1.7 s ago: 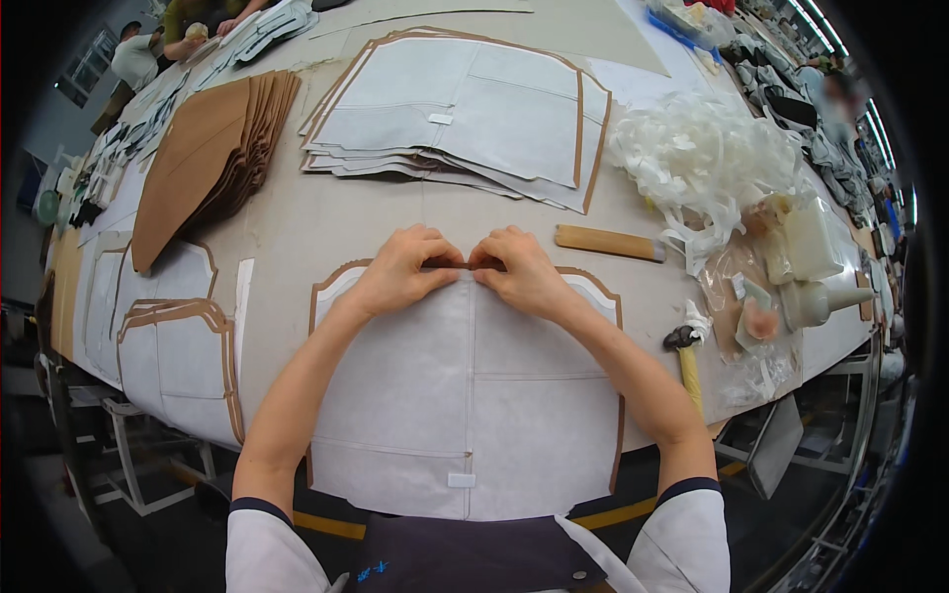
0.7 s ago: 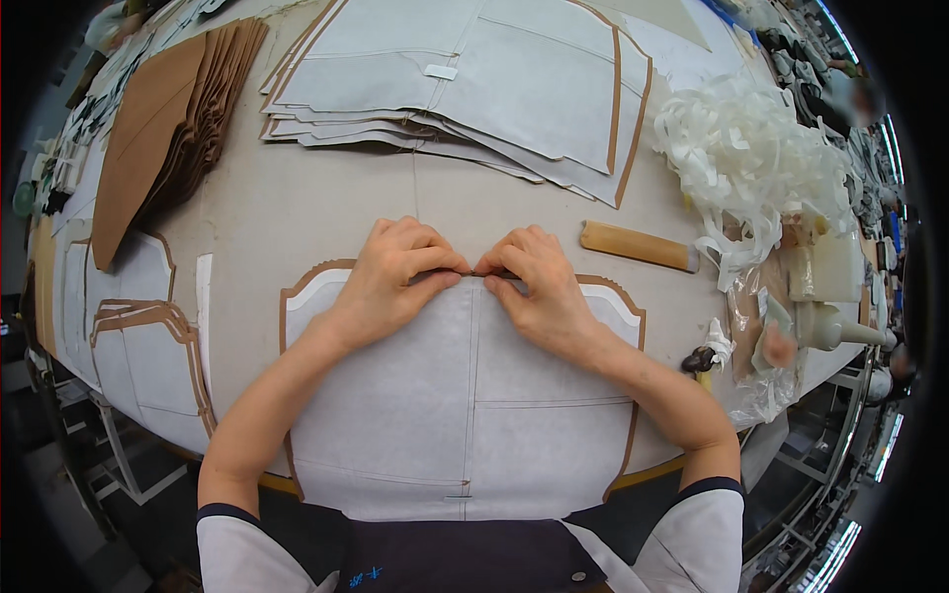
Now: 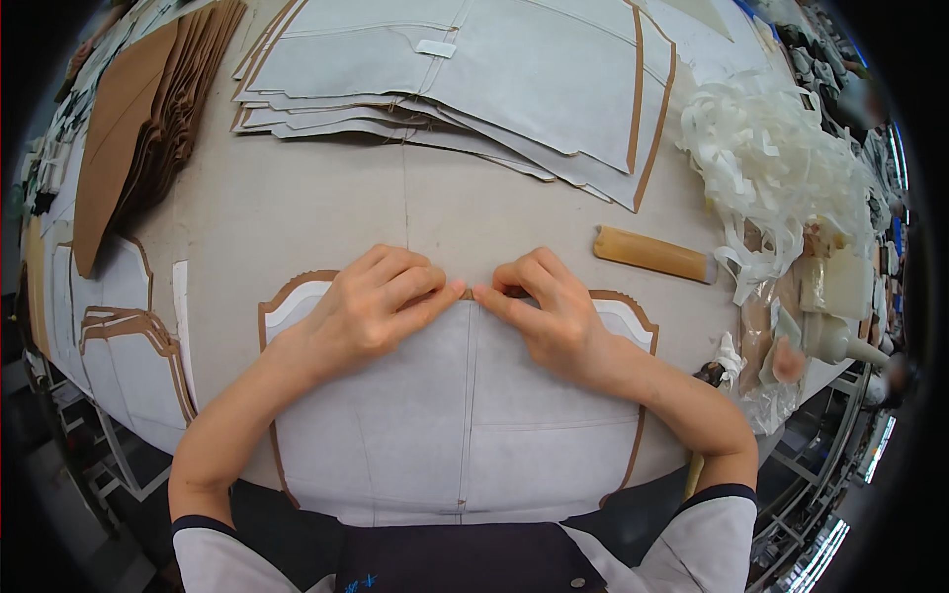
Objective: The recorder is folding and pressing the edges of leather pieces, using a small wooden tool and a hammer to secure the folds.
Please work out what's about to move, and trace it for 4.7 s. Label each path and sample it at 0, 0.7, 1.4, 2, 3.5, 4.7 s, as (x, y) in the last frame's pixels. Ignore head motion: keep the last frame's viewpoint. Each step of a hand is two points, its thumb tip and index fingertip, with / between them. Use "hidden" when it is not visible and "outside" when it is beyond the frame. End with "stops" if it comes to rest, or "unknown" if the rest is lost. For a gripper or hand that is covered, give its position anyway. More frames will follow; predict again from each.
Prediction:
left hand: (423, 307)/(460, 286) (422, 314)/(452, 287) (407, 310)/(444, 287) (428, 292)/(441, 278) (419, 317)/(454, 289) (420, 321)/(470, 285)
right hand: (505, 311)/(484, 290) (504, 322)/(485, 293) (505, 330)/(478, 295) (484, 294)/(482, 284) (498, 319)/(486, 292) (528, 315)/(504, 291)

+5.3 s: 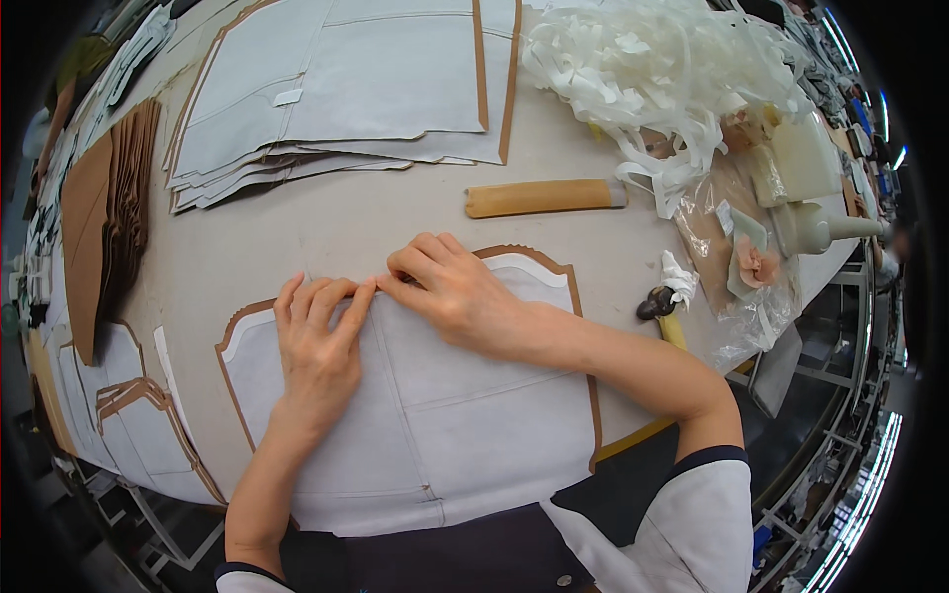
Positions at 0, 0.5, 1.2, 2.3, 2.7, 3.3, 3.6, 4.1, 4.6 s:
flat wooden folding tool: (544, 196) (544, 196) (544, 196) (544, 196) (544, 196) (543, 188) (571, 215) (609, 245) (601, 232)
left hand: (345, 321)/(368, 282) (359, 321)/(383, 276) (497, 298)/(502, 246) (529, 279)/(539, 275) (513, 282)/(539, 283) (497, 312)/(541, 291) (497, 345)/(528, 307) (509, 343)/(523, 306) (510, 345)/(522, 309)
right hand: (410, 299)/(382, 278) (458, 288)/(434, 269) (534, 266)/(519, 241) (562, 289)/(559, 283) (570, 306)/(561, 287) (537, 193)/(539, 166) (554, 237)/(543, 201) (589, 291)/(570, 279) (587, 281)/(561, 273)

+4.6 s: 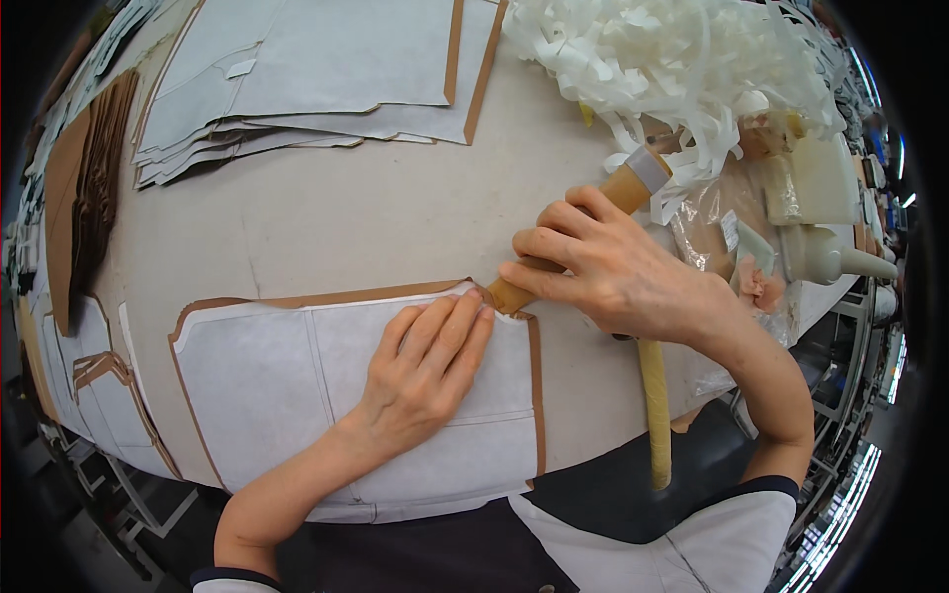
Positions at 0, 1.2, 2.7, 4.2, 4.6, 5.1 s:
white-backed leather panel with brown edges: (348, 408) (346, 400) (331, 406) (288, 414) (285, 413) (300, 417)
flat wooden folding tool: (580, 231) (527, 184) (465, 193) (455, 196) stops
left hand: (462, 350)/(477, 312) (454, 346)/(468, 314) (371, 417)/(372, 389) (219, 369)/(193, 343) (210, 372)/(187, 335) (214, 372)/(195, 333)
right hand: (557, 286)/(525, 276) (516, 267)/(514, 262) (394, 243)/(366, 210) (217, 326)/(204, 329) (222, 335)/(200, 336) (226, 321)/(203, 324)

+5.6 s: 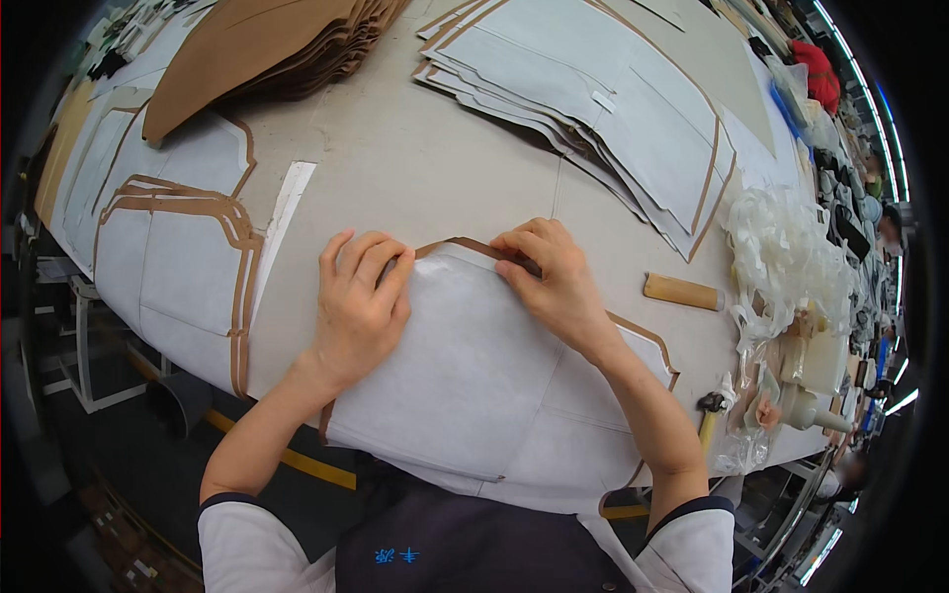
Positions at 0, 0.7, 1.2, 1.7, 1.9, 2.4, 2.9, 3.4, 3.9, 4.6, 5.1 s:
white-backed leather panel with brown edges: (507, 385) (512, 394) (520, 398) (523, 398) (528, 396) stops
left hand: (396, 286)/(410, 252) (453, 253)/(467, 241) (430, 252)/(466, 244) (424, 257)/(460, 248) (439, 276)/(471, 253) (518, 308)/(540, 281) (509, 294)/(533, 279) (509, 303)/(530, 288) (501, 309)/(539, 287) (494, 310)/(543, 292) (499, 318)/(553, 297)
right hand: (500, 269)/(496, 248) (492, 263)/(483, 249) (489, 282)/(490, 255) (547, 314)/(538, 281) (547, 313)/(545, 287) (551, 300)/(558, 289) (552, 310)/(557, 291) (551, 322)/(556, 306) (551, 320)/(556, 307) (568, 345)/(575, 307) (568, 340)/(579, 308)

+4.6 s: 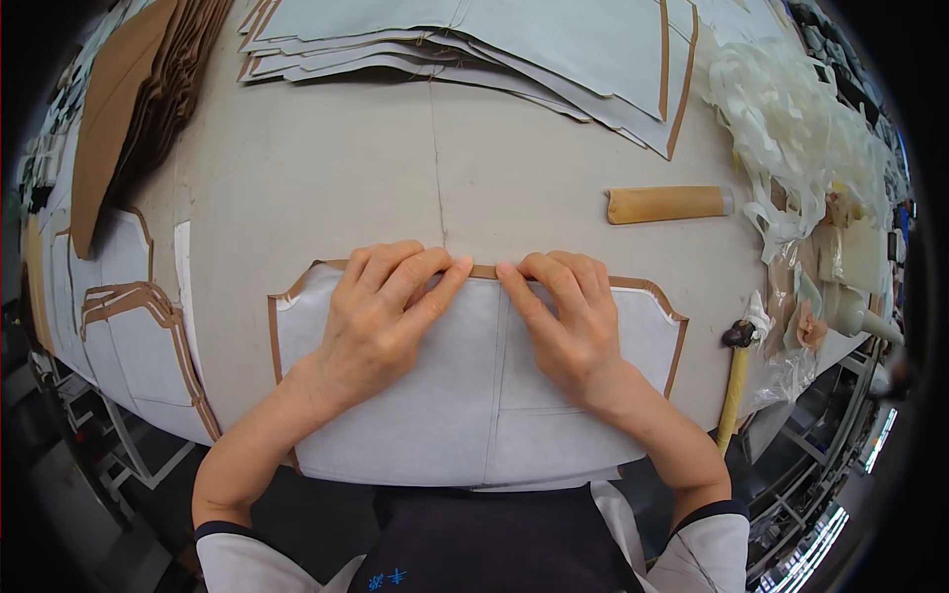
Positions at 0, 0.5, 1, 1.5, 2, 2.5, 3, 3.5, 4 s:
left hand: (416, 298)/(462, 262) (424, 305)/(478, 264) (447, 318)/(493, 269) (401, 324)/(409, 282) (393, 297)/(410, 255) (391, 312)/(418, 270) (414, 324)/(444, 279) (459, 316)/(490, 269) (442, 351)/(472, 316)
right hand: (523, 314)/(513, 268) (521, 308)/(518, 267) (525, 306)/(523, 270) (534, 305)/(511, 260) (473, 275)/(440, 259) (500, 314)/(469, 282) (537, 322)/(515, 272) (532, 315)/(529, 274) (711, 321)/(720, 291)

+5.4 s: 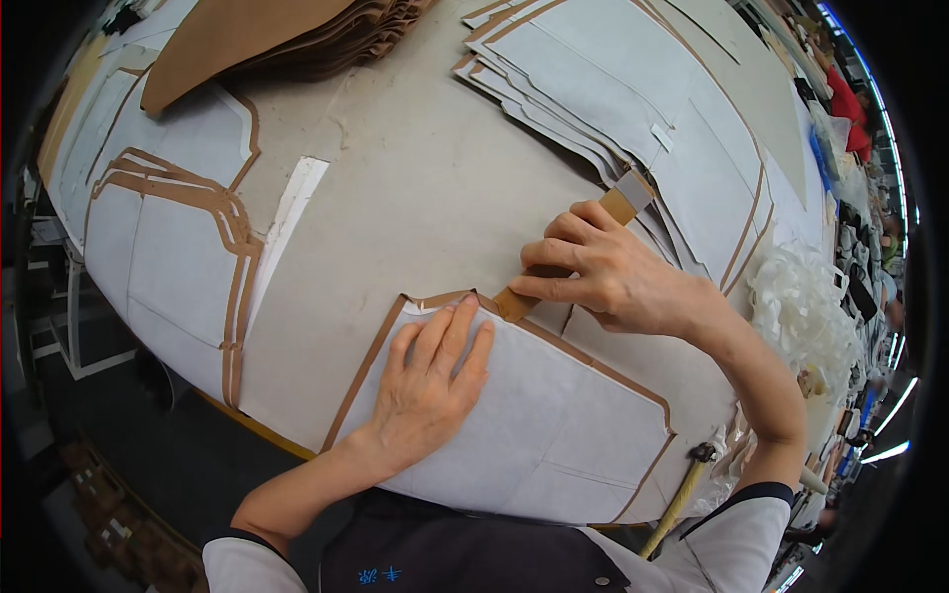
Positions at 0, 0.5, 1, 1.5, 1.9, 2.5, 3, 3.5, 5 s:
white-backed leather panel with brown edges: (507, 427) (506, 423) (504, 422) (503, 423) (514, 427) (526, 442) stops
flat wooden folding tool: (575, 243) (546, 219) (511, 195) (459, 199) (607, 257) (686, 333) stops
hammer with yellow handle and wrapped head: (681, 497) (681, 497) (681, 497) (681, 497) (681, 497) (684, 507) (697, 487) (689, 476) (663, 441)
left hand: (474, 374)/(484, 326) (475, 379)/(478, 322) (474, 381)/(476, 329) (478, 376)/(478, 334) (470, 368)/(462, 318) (536, 392)/(560, 367) (613, 413)/(643, 399) (610, 415)/(642, 403) (551, 385)/(582, 352)
right hand: (567, 292)/(524, 288) (538, 277)/(514, 274) (509, 272)/(501, 272) (472, 280)/(480, 278) (596, 283)/(584, 239) (678, 468)/(700, 457) (670, 432)/(705, 411) (657, 423)/(687, 399) (612, 395)/(643, 355)

